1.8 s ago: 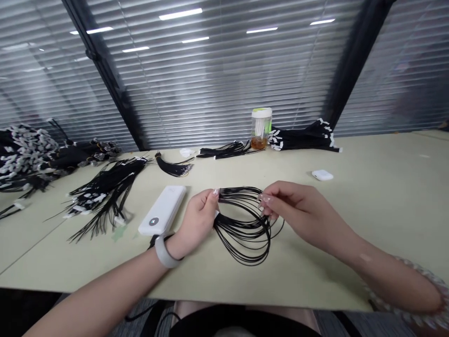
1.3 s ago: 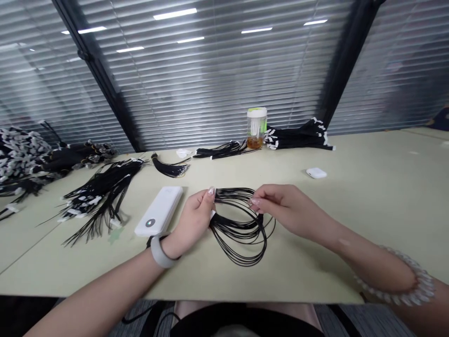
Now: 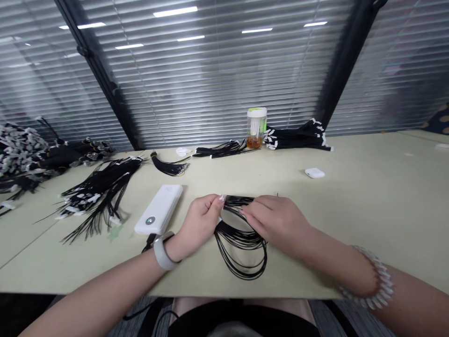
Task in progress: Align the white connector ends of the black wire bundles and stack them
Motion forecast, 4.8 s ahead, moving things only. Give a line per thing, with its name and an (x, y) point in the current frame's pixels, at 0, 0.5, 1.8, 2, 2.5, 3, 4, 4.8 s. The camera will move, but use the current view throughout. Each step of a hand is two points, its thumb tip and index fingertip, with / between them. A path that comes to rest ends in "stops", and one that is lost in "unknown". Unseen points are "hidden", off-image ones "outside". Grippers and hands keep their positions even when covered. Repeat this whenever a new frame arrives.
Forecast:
black wire bundle with white connectors: (241, 235) (240, 242) (215, 185) (212, 182) (214, 187) (231, 212) (235, 228) (236, 231)
left hand: (226, 196)/(218, 218) (228, 197)/(217, 217) (183, 167)/(192, 184) (181, 167)/(192, 180) (186, 168)/(191, 187) (207, 182)/(203, 204) (219, 193)/(214, 215) (221, 196)/(215, 217)
right hand: (247, 210)/(252, 218) (248, 215)/(254, 224) (261, 195)/(262, 197) (260, 189)/(257, 186) (271, 191)/(278, 147) (264, 184)/(255, 182) (243, 205)/(247, 217) (243, 209)/(249, 220)

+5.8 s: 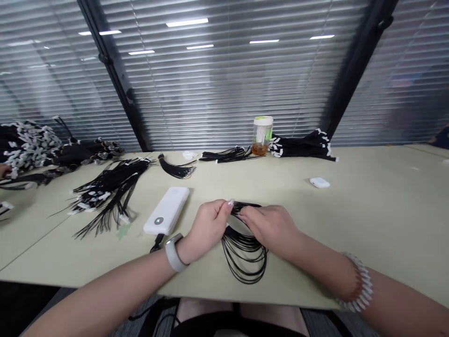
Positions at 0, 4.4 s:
black wire bundle with white connectors: (244, 242) (141, 162)
left hand: (233, 202)/(226, 221) (133, 115)/(141, 112)
right hand: (243, 215)/(248, 222) (206, 141)/(201, 134)

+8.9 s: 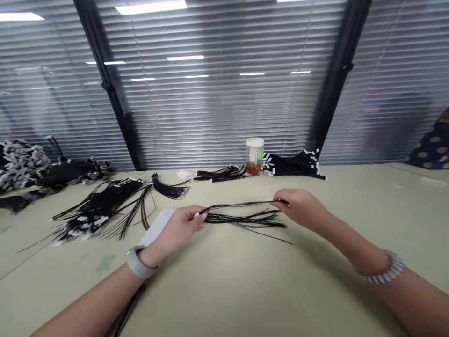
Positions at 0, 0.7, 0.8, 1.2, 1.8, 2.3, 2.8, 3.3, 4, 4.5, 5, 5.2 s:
black wire bundle with white connectors: (242, 218) (232, 212) (231, 210) (236, 255) (236, 260) (233, 244) (228, 239) (231, 252) (225, 245) (223, 245) (226, 252) (229, 262)
right hand: (273, 204)/(276, 209) (273, 195)/(266, 190) (272, 196)/(265, 191) (283, 187)/(278, 182) (281, 195)/(276, 193) (303, 175)/(305, 166) (265, 148)/(266, 158) (226, 199)/(225, 208) (234, 221)/(237, 224) (236, 225)/(248, 225) (234, 242)/(248, 255) (224, 254)/(239, 265)

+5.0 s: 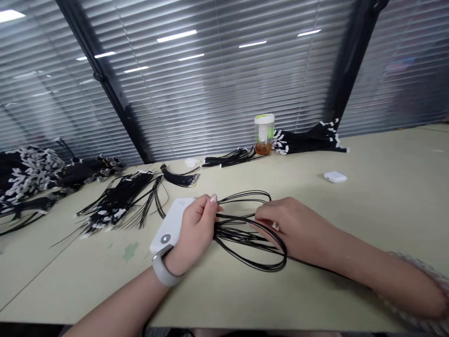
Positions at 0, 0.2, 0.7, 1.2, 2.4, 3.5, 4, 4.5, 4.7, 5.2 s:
black wire bundle with white connectors: (247, 234) (252, 243) (251, 245) (253, 244) (256, 236) (254, 244) (254, 244) (261, 256) (260, 248) (250, 230)
left hand: (215, 196)/(219, 214) (220, 203)/(222, 219) (224, 206)/(225, 222) (226, 207)/(227, 223) (217, 196)/(222, 214) (223, 198)/(227, 223) (223, 200)/(228, 222) (235, 206)/(234, 231) (231, 205)/(233, 226) (215, 195)/(221, 209)
right hand: (254, 224)/(270, 235) (246, 236)/(262, 247) (240, 237)/(250, 246) (239, 235)/(244, 241) (299, 166)/(288, 155) (250, 218)/(250, 224) (251, 224)/(246, 225) (246, 224)/(251, 230) (251, 215)/(253, 223) (265, 198)/(281, 201)

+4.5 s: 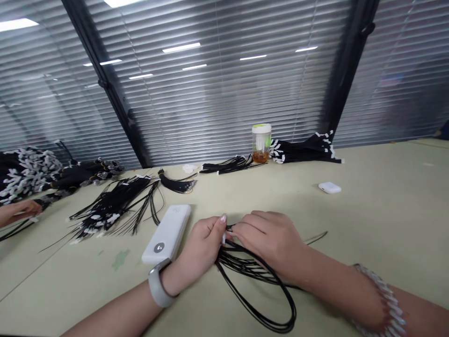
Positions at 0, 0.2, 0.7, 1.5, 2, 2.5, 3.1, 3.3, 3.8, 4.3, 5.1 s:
black wire bundle with white connectors: (253, 268) (252, 259) (243, 240) (246, 245) (249, 245) (251, 246) (253, 249) (254, 255) (253, 262) (253, 260) (243, 243)
left hand: (228, 215)/(226, 240) (224, 213)/(226, 236) (209, 203)/(215, 217) (218, 208)/(219, 228) (221, 208)/(225, 223) (216, 206)/(221, 223) (218, 208)/(223, 225) (222, 211)/(225, 232) (225, 216)/(226, 238) (224, 216)/(227, 240) (212, 205)/(216, 222)
right hand: (238, 233)/(244, 240) (243, 225)/(246, 232) (258, 208)/(274, 211) (231, 238)/(239, 249) (234, 244)/(237, 248) (273, 203)/(274, 208) (268, 195)/(264, 188) (246, 223)/(252, 233) (244, 231)/(260, 244) (245, 230)/(250, 242) (248, 224)/(259, 204)

